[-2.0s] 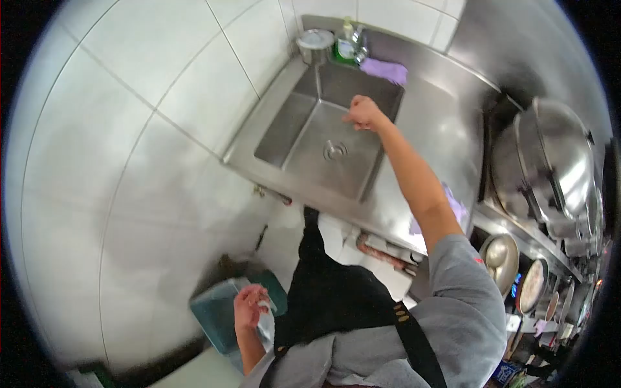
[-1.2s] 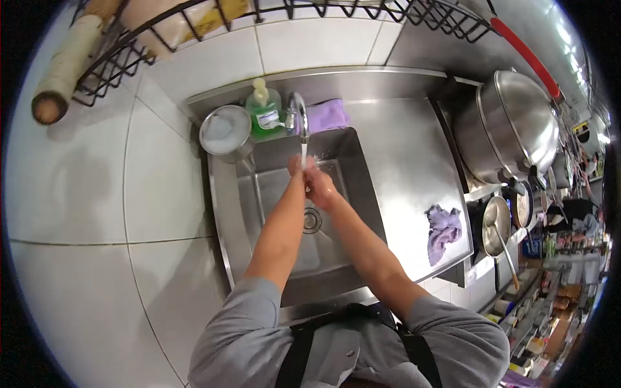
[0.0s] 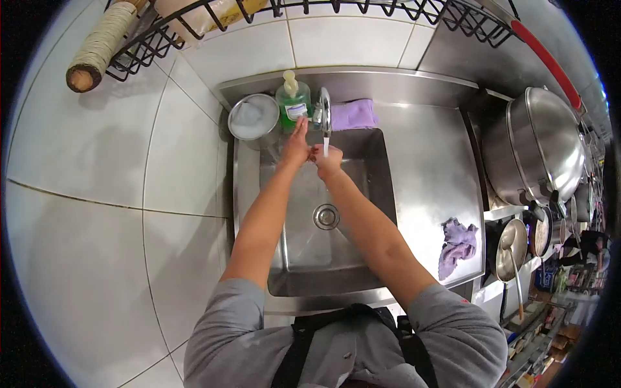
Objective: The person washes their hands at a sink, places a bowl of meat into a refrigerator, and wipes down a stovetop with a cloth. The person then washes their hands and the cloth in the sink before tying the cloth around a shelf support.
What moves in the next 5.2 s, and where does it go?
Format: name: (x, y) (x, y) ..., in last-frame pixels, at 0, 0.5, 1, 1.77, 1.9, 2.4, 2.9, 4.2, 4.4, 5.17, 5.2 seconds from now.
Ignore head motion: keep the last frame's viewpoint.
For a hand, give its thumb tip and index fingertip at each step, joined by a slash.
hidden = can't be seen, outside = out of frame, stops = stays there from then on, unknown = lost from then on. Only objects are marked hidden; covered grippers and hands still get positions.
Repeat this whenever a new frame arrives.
frayed lavender cloth: (457, 245) (457, 245) (457, 245) (457, 245) (457, 245) (457, 245) (457, 238) (438, 278) (413, 324) (482, 353) (485, 352)
left hand: (311, 139)/(305, 121) (334, 148)/(330, 150) (321, 188)/(322, 184) (306, 120)/(305, 117) (302, 119)/(302, 116) (325, 204)/(315, 196) (279, 278)/(253, 270) (436, 291)/(443, 284) (436, 325)/(434, 325) (508, 347)/(504, 348) (509, 349)/(505, 349)
right hand: (314, 144)/(311, 146) (334, 161)/(321, 165) (342, 137)/(344, 132) (316, 157)/(315, 158) (314, 160)/(311, 161) (351, 206)/(347, 199) (442, 242)/(447, 233) (420, 381)/(423, 378) (467, 373)/(470, 361) (495, 375)/(504, 361) (503, 366)/(514, 354)

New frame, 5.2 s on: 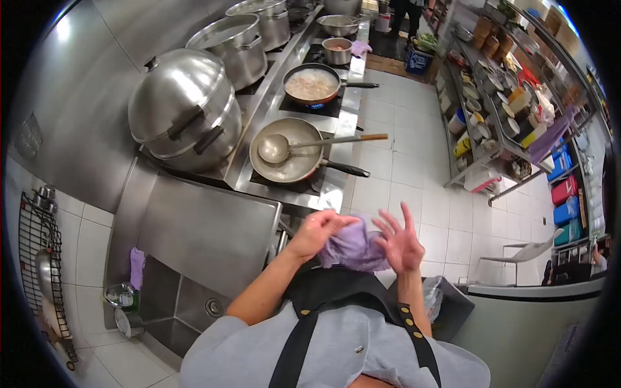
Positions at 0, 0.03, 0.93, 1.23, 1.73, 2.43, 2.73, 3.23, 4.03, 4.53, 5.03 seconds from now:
frayed lavender cloth: (353, 246) (350, 244) (137, 210) (181, 200) (172, 215) (238, 236) (242, 229) stops
steel ladle with wooden handle: (318, 143) (318, 143) (318, 143) (318, 143) (318, 143) (318, 143) (313, 146) (353, 95) (334, 60) (342, 56) (344, 52)
left hand: (341, 219)/(343, 224) (343, 219)/(342, 224) (100, 254)/(101, 249) (163, 223)/(150, 217) (152, 260)/(145, 251) (212, 267)/(205, 267) (216, 219)/(212, 214) (251, 215)/(240, 214) (363, 82)/(363, 87) stops
right hand: (400, 237)/(391, 209) (380, 226)/(380, 196) (150, 165)/(155, 159) (162, 192)/(160, 185) (187, 167)/(179, 163) (273, 151)/(263, 139) (349, 150)/(342, 142) (379, 103)/(370, 100) (362, 60)/(352, 55) (370, 52)/(360, 49) (371, 51)/(361, 47)

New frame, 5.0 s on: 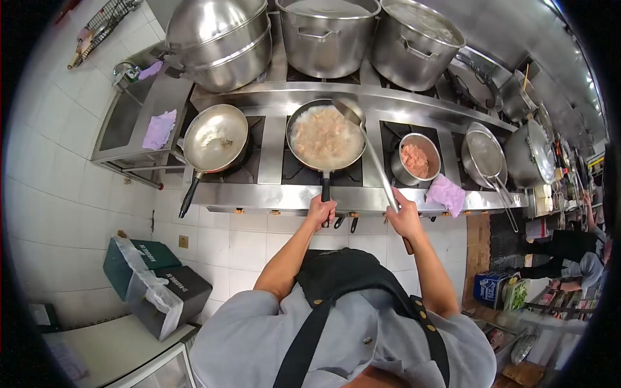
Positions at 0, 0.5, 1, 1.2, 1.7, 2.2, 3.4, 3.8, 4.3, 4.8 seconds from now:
steel ladle with wooden handle: (375, 160) (367, 158) (322, 156) (253, 161) (207, 166) stops
steel bowl of raw meat: (416, 159) (416, 159) (416, 159) (416, 159) (416, 159) (418, 159) (215, 338) (178, 348) (142, 341) (147, 345)
left hand: (335, 204)/(332, 204) (334, 204)/(331, 204) (296, 217)/(293, 218) (209, 206)/(194, 200) (208, 198)/(203, 202) (345, 225)/(346, 211) (208, 357)/(202, 355) (152, 363)/(155, 363) unknown
right hand: (390, 207)/(394, 187) (383, 201)/(385, 183) (331, 208)/(327, 193) (261, 191)/(259, 184) (236, 198)/(237, 188) (420, 177)/(418, 179) (230, 336)/(234, 337) (183, 341)/(182, 340) (143, 333)/(142, 332) (153, 343)/(151, 342)

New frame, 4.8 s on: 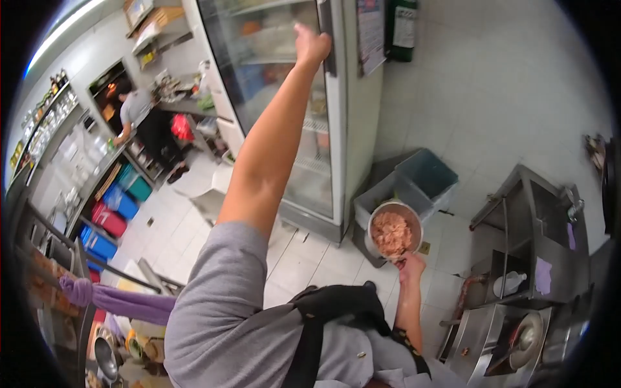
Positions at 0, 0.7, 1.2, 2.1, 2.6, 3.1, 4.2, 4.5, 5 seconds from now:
steel bowl of raw meat: (394, 231) (367, 238) (340, 198) (324, 110) (324, 110) hidden hidden hidden hidden
glass refrigerator door: (281, 107) (198, 117) (164, 119) (164, 121) (180, 137) (228, 159) (272, 139) (283, 134) (283, 134)
left hand: (324, 35)/(305, 26) (242, 139)/(214, 125) (317, 111)/(317, 114) (193, 220)/(186, 224) (179, 222)/(173, 213) (275, 248)/(272, 256) (399, 367)/(395, 369) (398, 387)/outside (357, 380)/(349, 378)
right hand: (403, 252)/(405, 250) (381, 254)/(385, 251) (348, 215)/(349, 210) (314, 113)/(319, 113) (359, 256)/(361, 255) (363, 350)/(364, 351) unknown

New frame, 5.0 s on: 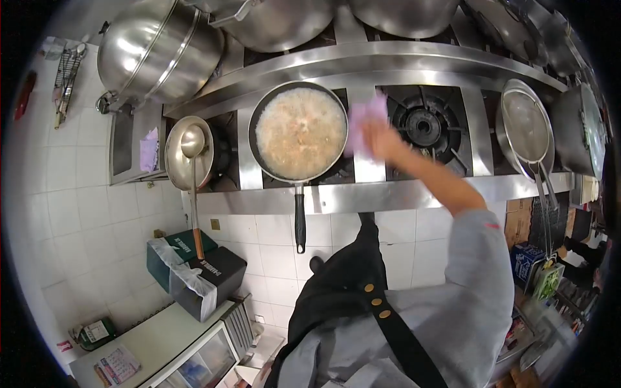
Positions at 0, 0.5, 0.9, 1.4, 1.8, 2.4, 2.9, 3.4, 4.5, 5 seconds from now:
pinkish-purple cloth: (367, 124) (315, 274) (200, 238) (188, 213) (233, 247) (538, 217) (502, 236) (502, 384) outside (551, 323)
left hand: (262, 348)/(269, 347) (273, 366)/(277, 364) (240, 349)/(243, 347) (215, 328)/(219, 328) (196, 285)/(200, 287) (268, 275)/(270, 279) (421, 220)/(415, 217) (487, 280)/(492, 285) (490, 342)/(494, 335) (530, 288)/(527, 291)
right hand: (366, 142)/(363, 123) (347, 212)/(353, 201) (237, 219)/(228, 206) (241, 186)/(242, 173) (265, 214)/(272, 203) (511, 187)/(522, 185) (454, 216)/(462, 206) (491, 323)/(501, 296) (500, 344)/(505, 335) (545, 286)/(551, 282)

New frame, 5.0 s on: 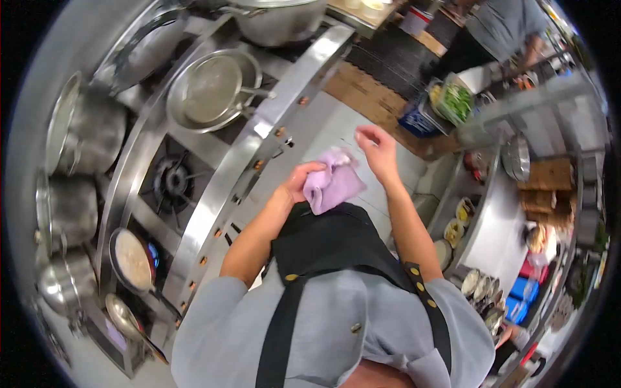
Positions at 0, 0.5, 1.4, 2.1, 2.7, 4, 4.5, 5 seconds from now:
pinkish-purple cloth: (332, 181) (375, 97) (501, 143) (509, 233) (544, 225) (504, 219) (506, 238) (498, 224)
left hand: (329, 168)/(341, 169) (370, 84)/(381, 84) (497, 127)/(498, 127) (519, 167)/(514, 165) (544, 205)/(546, 209) (505, 188)/(508, 181) (515, 232)/(516, 229) (503, 213)/(502, 209)
right hand: (359, 137)/(362, 125) (388, 92)/(388, 87) (512, 148)/(513, 142) (516, 223)/(513, 227) (554, 262)/(553, 265) (505, 261)/(509, 263) (500, 260)/(502, 262) (472, 240)/(472, 243)

